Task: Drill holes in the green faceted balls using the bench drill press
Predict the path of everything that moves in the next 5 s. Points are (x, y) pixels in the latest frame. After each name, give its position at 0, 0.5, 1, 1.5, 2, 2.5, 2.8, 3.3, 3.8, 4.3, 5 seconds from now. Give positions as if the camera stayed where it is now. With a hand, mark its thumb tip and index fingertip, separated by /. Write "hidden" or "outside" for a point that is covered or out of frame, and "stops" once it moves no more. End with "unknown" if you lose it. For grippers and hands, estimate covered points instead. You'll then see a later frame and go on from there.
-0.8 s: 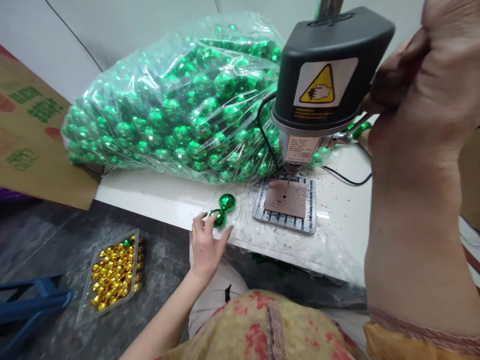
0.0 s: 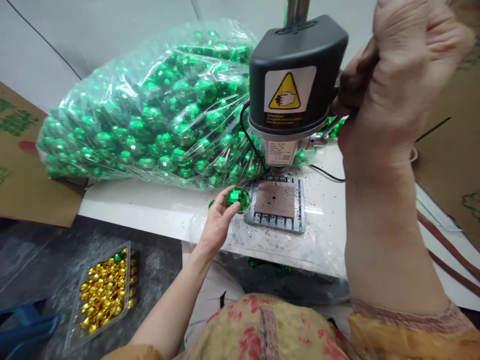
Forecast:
drill press feed lever: (335, 122) (339, 123) (339, 124) (334, 134) (329, 140) (326, 144) (326, 146) (326, 145) (334, 138) (330, 138) (340, 132)
green faceted ball: (238, 200) (266, 190) (274, 192) (275, 192) (275, 193) (275, 192) (275, 193) (275, 192) (284, 278) hidden hidden
green faceted ball: (214, 206) (214, 206) (214, 206) (214, 206) (214, 206) (214, 206) (214, 206) (214, 206) (214, 206) (219, 208) (267, 189)
left hand: (237, 199)/(232, 185) (269, 191)/(263, 179) (281, 199)/(272, 182) (281, 200)/(273, 183) (282, 199)/(274, 183) (282, 200)/(274, 183) (282, 199)/(274, 182) (281, 199)/(274, 183) (290, 289)/(288, 263) (225, 214)/(223, 202) (271, 194)/(261, 180)
right hand: outside/(380, 59) outside/(374, 57) outside/(381, 49) (370, 80)/(369, 146) (352, 136)/(351, 180) (339, 160)/(358, 192) (326, 169)/(348, 198) (329, 164)/(347, 196) (376, 81)/(375, 146) (375, 89)/(370, 151) (382, 90)/(367, 152)

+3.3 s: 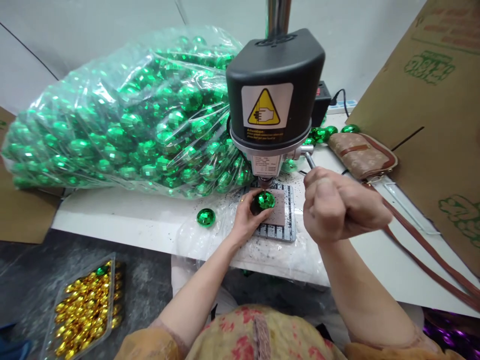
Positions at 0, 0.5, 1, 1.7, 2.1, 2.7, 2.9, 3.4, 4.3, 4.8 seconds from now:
drill press feed lever: (311, 161) (316, 158) (312, 158) (321, 154) (321, 154) (314, 159) (312, 158) (313, 162) (317, 155) (329, 143)
green faceted ball: (264, 202) (274, 295) hidden hidden hidden hidden hidden hidden hidden hidden
green faceted ball: (205, 217) (205, 217) (208, 220) (257, 198) (265, 202) (266, 203) (266, 202) (266, 202) (257, 211) (269, 286)
left hand: (272, 208)/(264, 191) (282, 305)/(279, 277) (214, 224)/(212, 212) (261, 204)/(251, 189) (272, 209)/(263, 191) (274, 210)/(264, 192) (274, 210)/(264, 192) (274, 209)/(264, 192) (265, 218)/(253, 201) (266, 297)/(286, 299)
right hand: (313, 182)/(333, 213) (354, 103)/(356, 169) (353, 112)/(352, 173) (359, 115)/(349, 173) (354, 106)/(352, 173) (337, 155)/(336, 200) (331, 165)/(337, 204) (317, 181)/(335, 212) (351, 76)/(355, 144) (350, 80)/(360, 150)

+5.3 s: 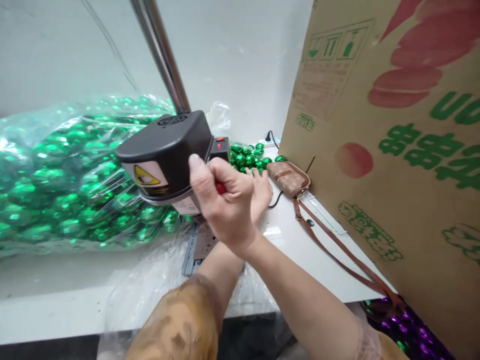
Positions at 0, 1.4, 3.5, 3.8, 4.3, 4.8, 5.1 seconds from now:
drill press feed lever: (220, 187) (214, 191) (220, 196) (198, 199) (193, 202) stops
green faceted ball: hidden hidden hidden (166, 269) (175, 269) (160, 276) (142, 281)
green faceted ball: hidden hidden hidden (152, 257) (161, 251) (171, 246) (171, 246)
left hand: (270, 181)/(273, 173) (267, 180)/(263, 169) (275, 277)/(267, 249) (178, 271)/(170, 257) (186, 271)/(174, 257) (174, 277)/(153, 266) (158, 282)/(149, 270)
right hand: (190, 160)/(218, 197) (188, 162)/(207, 200) (189, 178)/(220, 208) (198, 181)/(216, 213) (202, 179)/(215, 211) unknown

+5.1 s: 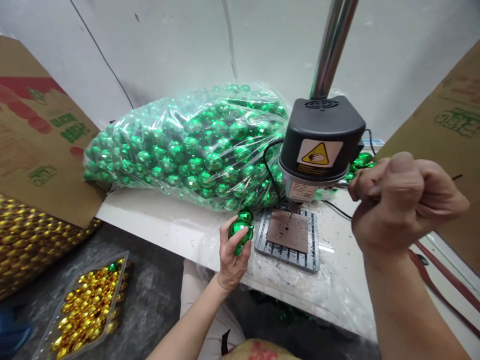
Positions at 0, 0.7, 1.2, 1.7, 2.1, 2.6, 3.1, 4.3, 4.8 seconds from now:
drill press feed lever: (348, 185) (352, 185) (361, 183) (362, 183) (360, 183) (356, 187) (350, 187) (351, 186) (356, 186)
green faceted ball: (239, 234) (272, 231) (277, 220) (283, 220) (288, 224) (289, 223) (289, 224) (288, 225) (284, 314)
left hand: (248, 240)/(248, 228) (270, 227)/(268, 215) (281, 223)/(273, 207) (292, 226)/(282, 209) (295, 231)/(287, 212) (296, 232)/(288, 213) (297, 232)/(288, 212) (296, 231)/(286, 214) (280, 324)/(294, 328)
right hand: (391, 160)/(380, 197) (399, 157)/(384, 196) (402, 154)/(387, 197) (406, 154)/(392, 198) (401, 153)/(391, 195) (392, 175)/(377, 214) (374, 194)/(374, 227) (378, 177)/(381, 219) (395, 148)/(393, 195)

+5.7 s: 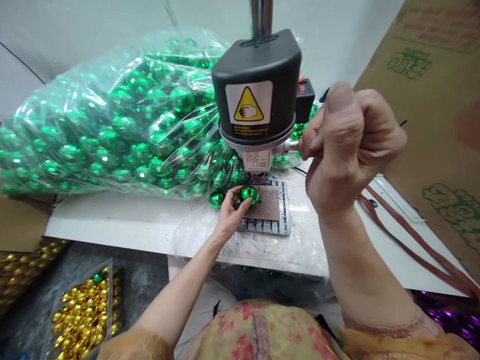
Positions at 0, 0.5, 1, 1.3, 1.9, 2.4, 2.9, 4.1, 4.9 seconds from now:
green faceted ball: (248, 196) (257, 197) (259, 196) (259, 197) (258, 196) (258, 197) (258, 199) hidden hidden
green faceted ball: (216, 200) (216, 200) (216, 200) (216, 200) (216, 200) (216, 200) (216, 200) (222, 204) (253, 195)
left hand: (252, 197)/(244, 187) (260, 201)/(251, 187) (266, 203)/(259, 187) (267, 202)/(259, 187) (266, 202)/(257, 187) (267, 203)/(258, 188) (266, 202)/(257, 188) (225, 209)/(222, 197) (257, 200)/(244, 191)
right hand: (331, 88)/(328, 152) (327, 48)/(330, 115) (326, 72)/(331, 139) (321, 128)/(324, 181) (312, 158)/(327, 195) (304, 173)/(324, 202) (313, 151)/(322, 191) (332, 85)/(333, 149) (331, 85)/(335, 149)

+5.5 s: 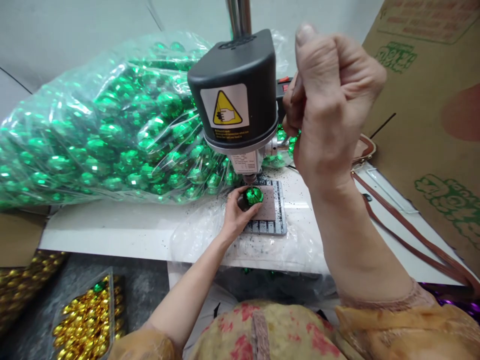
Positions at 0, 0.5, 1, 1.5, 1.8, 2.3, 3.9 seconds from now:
drill press feed lever: (286, 138) (285, 141) (282, 149) (282, 152) (282, 155) (282, 156) (321, 120)
left hand: (260, 203)/(250, 188) (261, 205)/(251, 188) (261, 205)/(252, 188) (261, 205)/(253, 189) (261, 205)/(252, 189) (261, 205)/(252, 189) (313, 137)/(311, 126)
right hand: (300, 9)/(308, 98) (300, 44)/(308, 114) (296, 146)/(310, 189) (293, 166)/(311, 198) (289, 177)/(309, 202) (288, 168)/(309, 200) (298, 70)/(315, 136)

